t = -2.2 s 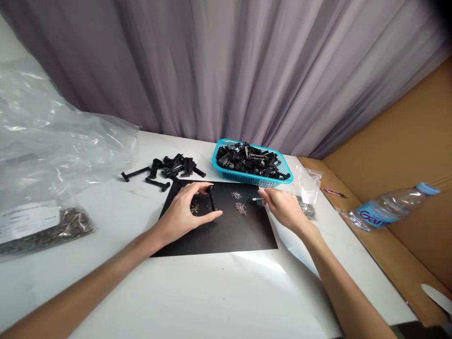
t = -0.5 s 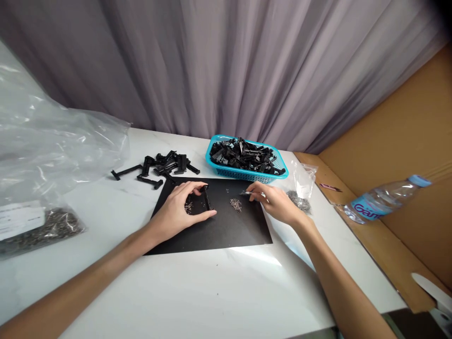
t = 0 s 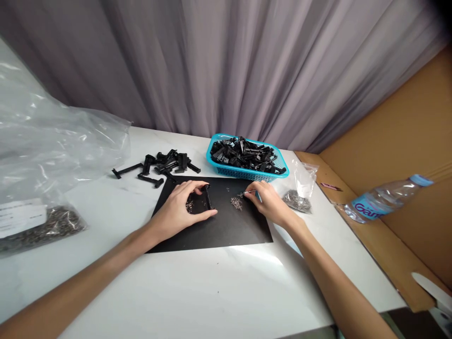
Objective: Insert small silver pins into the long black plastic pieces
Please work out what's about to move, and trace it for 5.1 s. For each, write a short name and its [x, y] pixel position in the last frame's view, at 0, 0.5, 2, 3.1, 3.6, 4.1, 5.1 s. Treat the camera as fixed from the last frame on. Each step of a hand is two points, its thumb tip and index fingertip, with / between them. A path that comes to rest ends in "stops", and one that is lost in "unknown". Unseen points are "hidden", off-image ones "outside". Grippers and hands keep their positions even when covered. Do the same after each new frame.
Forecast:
right hand: [246, 193]/[246, 195] [243, 194]/[244, 194] [249, 195]/[246, 197] [246, 196]/[245, 198] [245, 198]/[243, 198] [243, 199]/[241, 196] [241, 193]/[236, 191]

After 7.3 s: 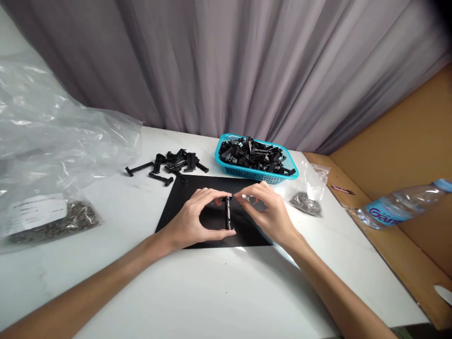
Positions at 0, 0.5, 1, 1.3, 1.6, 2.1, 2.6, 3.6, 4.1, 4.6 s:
small white-tipped blue tool: [245, 197] [244, 199] [238, 204] [238, 206] [238, 214] [254, 216] [254, 212] [253, 216] [250, 217] [243, 218]

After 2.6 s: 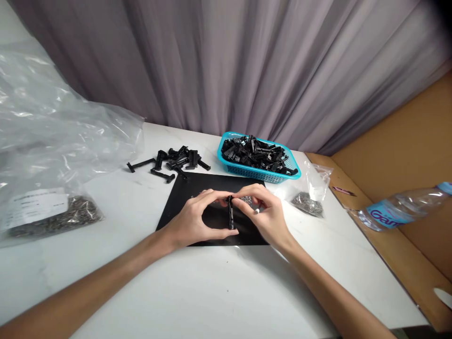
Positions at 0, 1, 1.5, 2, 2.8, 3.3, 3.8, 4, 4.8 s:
small white-tipped blue tool: [257, 211] [256, 214] [252, 215] [245, 217] [252, 208] [249, 216] [248, 217] [252, 217] [247, 217]

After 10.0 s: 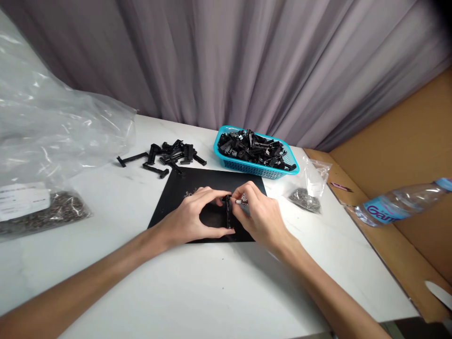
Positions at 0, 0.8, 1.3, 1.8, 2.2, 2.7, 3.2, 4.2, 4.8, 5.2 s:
left hand: [231, 230]/[231, 197] [229, 227]/[232, 196] [226, 209]/[234, 195] [228, 209]/[234, 197] [228, 208]/[233, 197] [228, 209]/[233, 197] [228, 208]/[232, 196] [227, 201]/[231, 196] [228, 199]/[232, 197] [226, 197]/[229, 191]
right hand: [237, 201]/[236, 201] [234, 199]/[234, 200] [234, 202]/[231, 208] [237, 201]/[233, 204] [240, 202]/[237, 205] [241, 202]/[236, 206] [237, 201]/[235, 204] [235, 201]/[232, 202] [234, 209]/[226, 208] [234, 204]/[232, 203]

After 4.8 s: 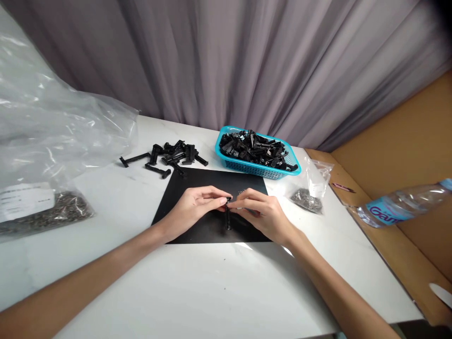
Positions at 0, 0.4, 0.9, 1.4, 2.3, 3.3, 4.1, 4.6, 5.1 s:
long black plastic piece: [228, 215] [223, 215] [218, 213] [217, 214] [216, 215] [228, 205] [230, 206] stops
small white-tipped blue tool: hidden [242, 201] [240, 199] hidden hidden [251, 194] hidden hidden hidden
left hand: [230, 199]/[233, 198] [228, 198]/[231, 191] [226, 204]/[229, 203] [224, 204]/[228, 209] [228, 201]/[227, 208] [236, 222]/[226, 192] [238, 225]/[230, 188] stops
right hand: [236, 209]/[228, 209] [236, 204]/[234, 204] [231, 201]/[230, 205] [229, 200]/[228, 209] [232, 203]/[229, 202] [242, 193]/[240, 198] [234, 190]/[233, 193] [234, 194]/[230, 196] [234, 198]/[228, 197]

